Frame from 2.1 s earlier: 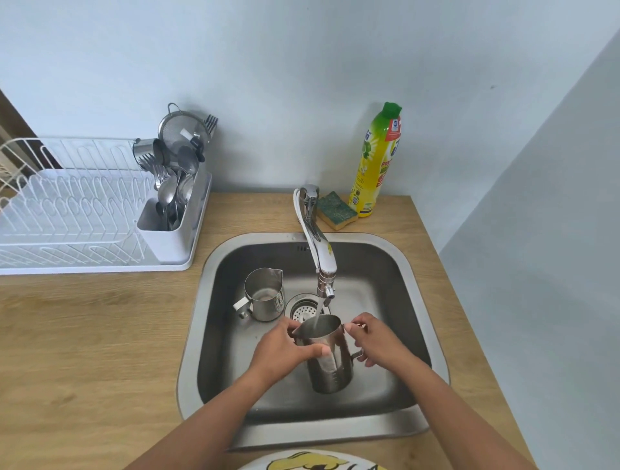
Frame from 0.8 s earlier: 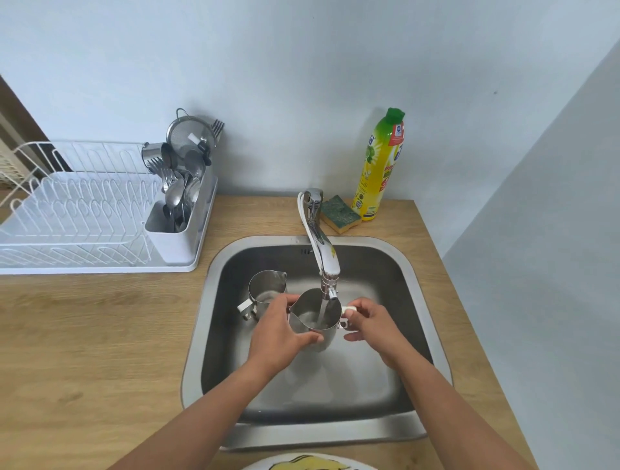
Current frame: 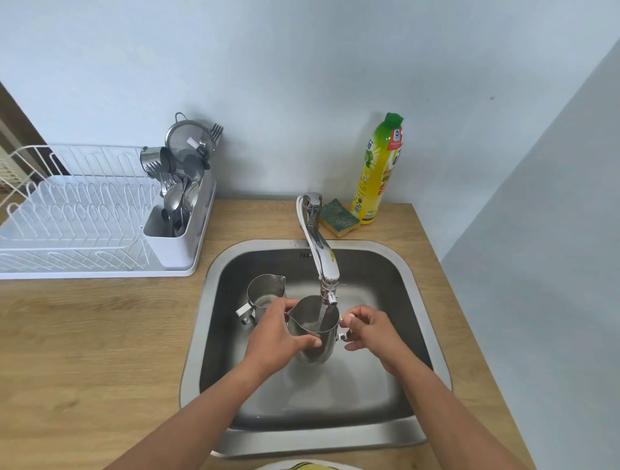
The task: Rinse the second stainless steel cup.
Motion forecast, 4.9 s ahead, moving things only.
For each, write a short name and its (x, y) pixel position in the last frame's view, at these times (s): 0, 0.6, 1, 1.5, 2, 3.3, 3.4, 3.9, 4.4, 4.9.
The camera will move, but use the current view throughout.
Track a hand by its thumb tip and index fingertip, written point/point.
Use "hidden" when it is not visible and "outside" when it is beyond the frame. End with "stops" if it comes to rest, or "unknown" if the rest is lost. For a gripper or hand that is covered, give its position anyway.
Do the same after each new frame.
large stainless steel cup: (315, 329) (316, 349) (318, 356) (316, 356) (317, 361) (323, 312) (319, 312) (312, 345) (313, 332) (328, 333)
left hand: (320, 342)/(300, 304) (319, 328)/(303, 320) (315, 322)/(311, 341) (310, 320)/(311, 346) (319, 348)/(300, 331) (326, 334)/(309, 284) (322, 332)/(303, 284) (323, 346)/(295, 320) (323, 353)/(300, 315) (336, 350)/(311, 313)
right hand: (345, 319)/(343, 322) (344, 321)/(346, 332) (342, 323)/(346, 341) (342, 334)/(345, 349) (337, 327)/(340, 336) (346, 315)/(345, 315) (340, 315)/(339, 316) (338, 326)/(340, 332) (342, 326)/(345, 330) (355, 324)/(357, 327)

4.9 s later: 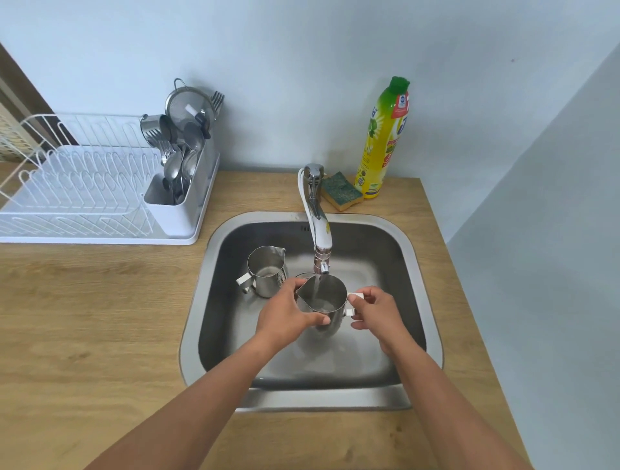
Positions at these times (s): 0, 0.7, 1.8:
large stainless steel cup: (323, 303) (323, 308) (314, 322)
left hand: (329, 320)/(307, 284) (329, 315)/(308, 285) (311, 287)/(308, 300)
right hand: (350, 296)/(352, 299) (350, 295)/(353, 299) (344, 298)/(346, 316)

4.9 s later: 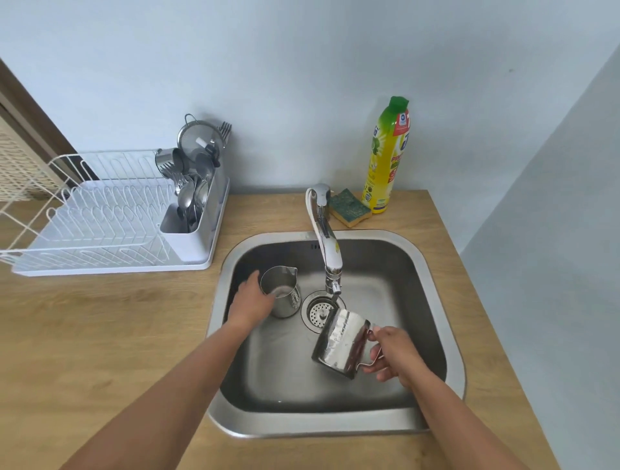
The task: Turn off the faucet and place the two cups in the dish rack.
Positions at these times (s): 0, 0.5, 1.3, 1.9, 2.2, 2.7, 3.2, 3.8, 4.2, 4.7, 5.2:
large stainless steel cup: (342, 341) (367, 322) (363, 313) (359, 314) (359, 345) (357, 377) (148, 343) (28, 205) (93, 178) (102, 189) (109, 210)
small stainless steel cup: (281, 292) (281, 301) (282, 319) (282, 319) (283, 326) (246, 349) (14, 354) outside outside (28, 193) (47, 205)
left hand: (272, 295)/(255, 272) (278, 312)/(282, 324) (280, 348)/(287, 340) (275, 349)/(282, 345) (276, 322)/(288, 323) (242, 343)/(248, 334) (22, 334)/(31, 324) outside (3, 225)/(31, 229) (19, 230)/(27, 236) (32, 228)/(46, 234)
right hand: (376, 330)/(370, 343) (381, 318)/(379, 331) (366, 342)/(358, 343) (368, 356)/(357, 345) (383, 342)/(375, 349) (386, 381)/(373, 391) (174, 337)/(167, 342) (38, 203)/(46, 216) (89, 212)/(87, 204) (107, 228)/(107, 229) (119, 236)/(119, 240)

